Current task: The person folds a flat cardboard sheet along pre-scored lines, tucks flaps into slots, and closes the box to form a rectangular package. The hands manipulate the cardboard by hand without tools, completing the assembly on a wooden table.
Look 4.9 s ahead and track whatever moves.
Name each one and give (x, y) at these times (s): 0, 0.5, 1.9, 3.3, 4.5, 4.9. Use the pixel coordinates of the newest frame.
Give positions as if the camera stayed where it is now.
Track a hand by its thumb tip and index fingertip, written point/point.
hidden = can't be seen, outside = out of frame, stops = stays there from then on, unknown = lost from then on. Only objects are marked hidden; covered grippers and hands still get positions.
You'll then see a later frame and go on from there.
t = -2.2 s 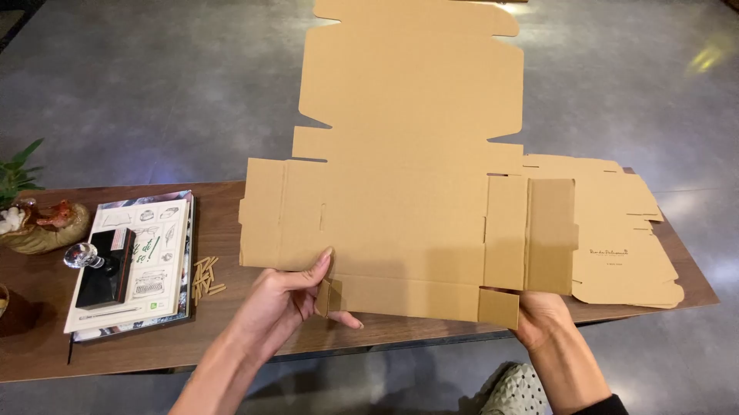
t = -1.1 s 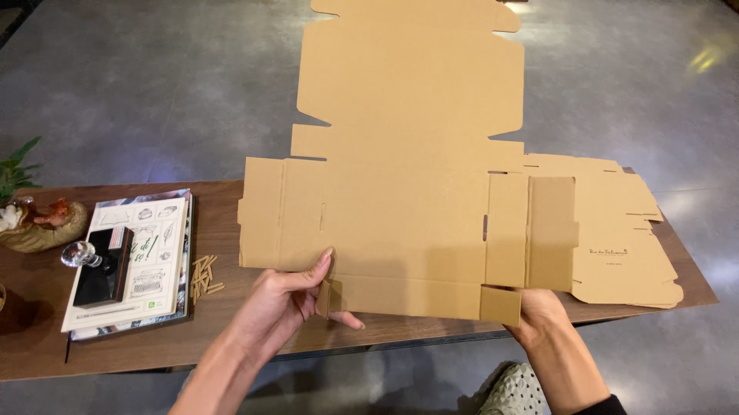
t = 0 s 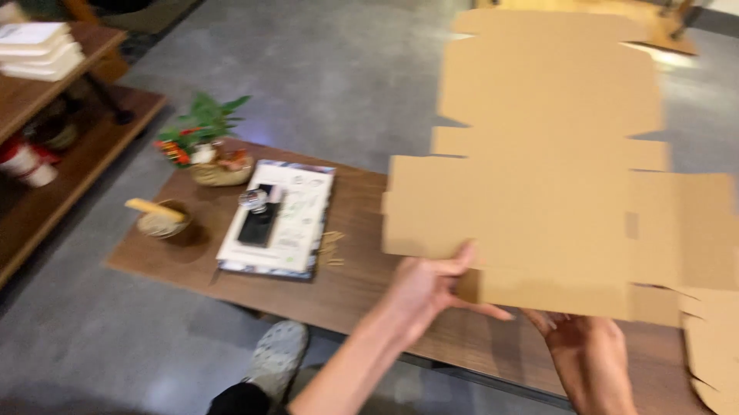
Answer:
die-cut brown cardboard box blank: (548, 167) (471, 160) (468, 177) (446, 174) stops
left hand: (473, 262)/(490, 257) (407, 240)/(414, 240) (369, 227)/(370, 216) (372, 227)/(355, 224) (374, 232)/(372, 226) (380, 231)/(377, 220)
right hand: (572, 286)/(566, 264) (540, 247)/(560, 267) (532, 253)/(547, 264) (506, 255)/(538, 277) (509, 255)/(531, 270) (512, 255)/(519, 253)

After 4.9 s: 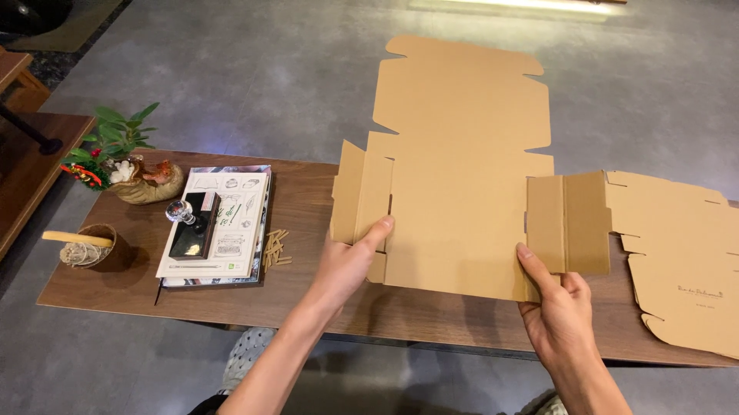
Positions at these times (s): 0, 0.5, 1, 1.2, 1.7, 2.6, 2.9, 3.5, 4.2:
die-cut brown cardboard box blank: (461, 169) (487, 174) (481, 180) (476, 177) (481, 158) (410, 187) (409, 184) (429, 189) (416, 195)
left hand: (390, 220)/(387, 209) (428, 268)/(417, 270) (261, 262)/(283, 262) (263, 260)/(273, 258) (376, 226)/(395, 217) (384, 232)/(369, 217) (392, 232)/(386, 229) (428, 258)/(401, 234) (390, 220)/(384, 222)
right hand: (524, 252)/(531, 251) (538, 251)/(551, 254) (534, 251)/(543, 248) (532, 250)/(543, 248) (543, 246)/(544, 242) (488, 254)/(469, 262) (491, 250)/(480, 265) (513, 264)/(505, 278) (488, 261)/(473, 259)

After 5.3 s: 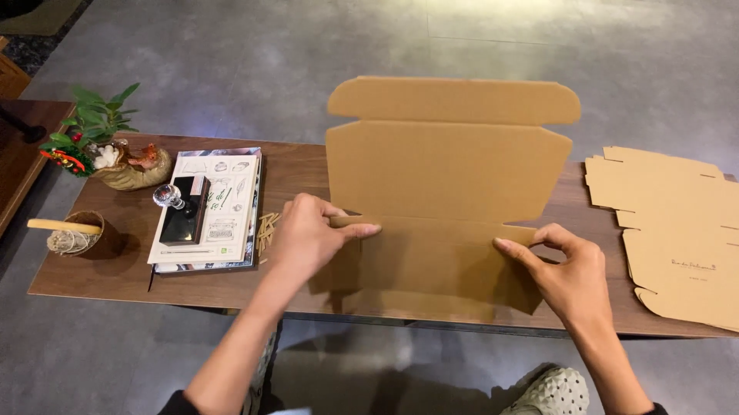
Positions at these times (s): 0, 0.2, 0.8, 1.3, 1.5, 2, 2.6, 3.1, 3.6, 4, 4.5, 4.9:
die-cut brown cardboard box blank: (436, 225) (443, 219) (452, 208) (446, 220) (444, 222) (437, 229) (411, 196) (448, 216) (420, 182) (406, 190) (432, 258) (436, 268)
left hand: (381, 228)/(350, 241) (383, 218)/(357, 229) (392, 229)/(371, 203) (386, 219)/(383, 215) (384, 220)/(375, 206) (396, 237)/(387, 212) (393, 221)/(373, 200) (387, 243)/(410, 224) (389, 212)/(371, 191) (364, 193)/(349, 184) (385, 232)/(376, 242) (385, 219)/(335, 229)
right hand: (500, 243)/(526, 260) (504, 237)/(536, 259) (502, 241)/(517, 265) (506, 236)/(522, 260) (516, 230)/(532, 257) (539, 222)/(554, 208) (479, 244)/(469, 245) (468, 247)/(464, 243) (489, 238)/(478, 231) (539, 218)/(529, 207) (538, 224)/(530, 208) (520, 228)/(512, 225)

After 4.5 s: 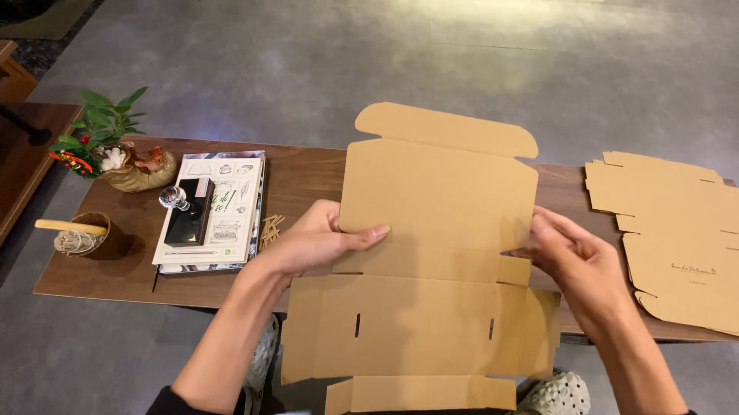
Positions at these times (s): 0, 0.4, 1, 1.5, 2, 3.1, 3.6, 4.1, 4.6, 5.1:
die-cut brown cardboard box blank: (433, 259) (436, 269) (447, 253) (435, 258) (431, 291) (485, 194) (487, 191) (491, 186) (457, 200) (461, 197)
left hand: (386, 233)/(377, 243) (386, 221)/(337, 230) (393, 245)/(376, 205) (397, 222)/(358, 190) (366, 192)/(366, 212) (411, 223)/(403, 237) (421, 224)/(413, 230) (408, 219)/(408, 217) (348, 190)/(369, 194) (348, 199)/(362, 201)
right hand: (538, 226)/(529, 210) (520, 231)/(512, 227) (512, 239)/(511, 257) (487, 238)/(492, 238) (490, 233)/(497, 245) (541, 222)/(570, 207) (537, 209)/(573, 208) (545, 218)/(567, 205) (490, 241)/(508, 221) (499, 235)/(506, 225)

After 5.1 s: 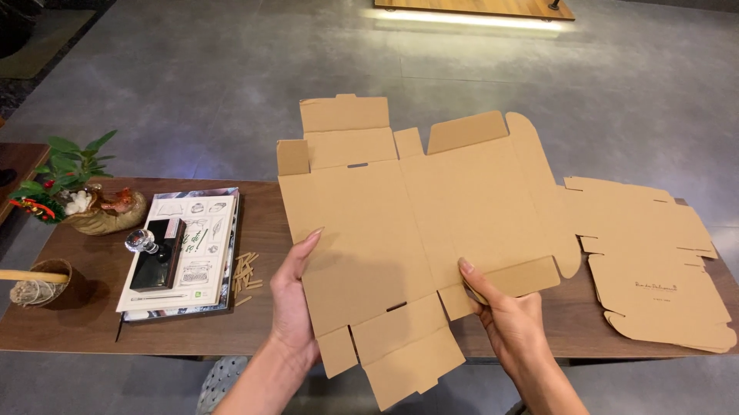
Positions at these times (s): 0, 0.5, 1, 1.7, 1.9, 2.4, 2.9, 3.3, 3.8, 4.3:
die-cut brown cardboard box blank: (425, 231) (421, 238) (419, 241) (424, 231) (438, 248) (409, 326) (413, 336) (403, 327) (408, 320) (405, 320)
left hand: (315, 238)/(329, 239) (323, 243)/(341, 247) (318, 241)/(335, 244) (297, 218)/(355, 225) (251, 196)/(337, 193) (359, 253)/(363, 255) (359, 268)/(364, 269) (354, 263)/(350, 263) (356, 253)/(329, 191) (359, 253)/(326, 186)
right hand: (464, 266)/(471, 255) (461, 268)/(483, 250) (457, 273)/(468, 261) (487, 254)/(493, 241) (498, 259)/(490, 242) (475, 274)/(464, 287) (493, 262)/(501, 229) (497, 267)/(511, 224) (501, 263)/(524, 220) (497, 263)/(508, 227)

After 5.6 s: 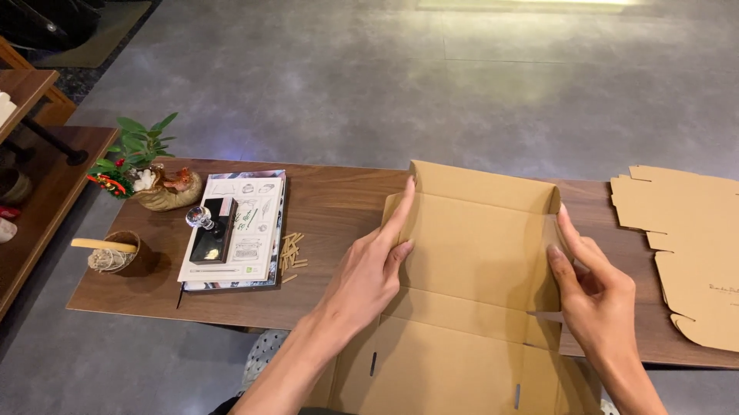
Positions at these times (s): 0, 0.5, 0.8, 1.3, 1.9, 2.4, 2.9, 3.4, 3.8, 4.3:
die-cut brown cardboard box blank: (462, 309) (465, 310) (460, 316) (454, 329) (435, 274) (442, 243) (443, 249) (452, 231) (492, 254) (512, 251)
left hand: (405, 248)/(411, 180) (414, 235)/(395, 173) (409, 221)/(391, 164) (406, 242)/(403, 213) (347, 203)/(337, 184) (332, 199)/(315, 188) (343, 206)/(346, 182) (379, 209)/(365, 197) (422, 276)/(445, 219) (440, 293)/(459, 229)
right hand: (554, 255)/(561, 213) (559, 253)/(581, 200) (553, 251)/(565, 206) (541, 251)/(546, 208) (605, 246)/(596, 249) (534, 257)/(520, 263) (540, 258)/(530, 262) (550, 248)/(539, 254) (534, 255)/(525, 258) (553, 253)/(548, 254)

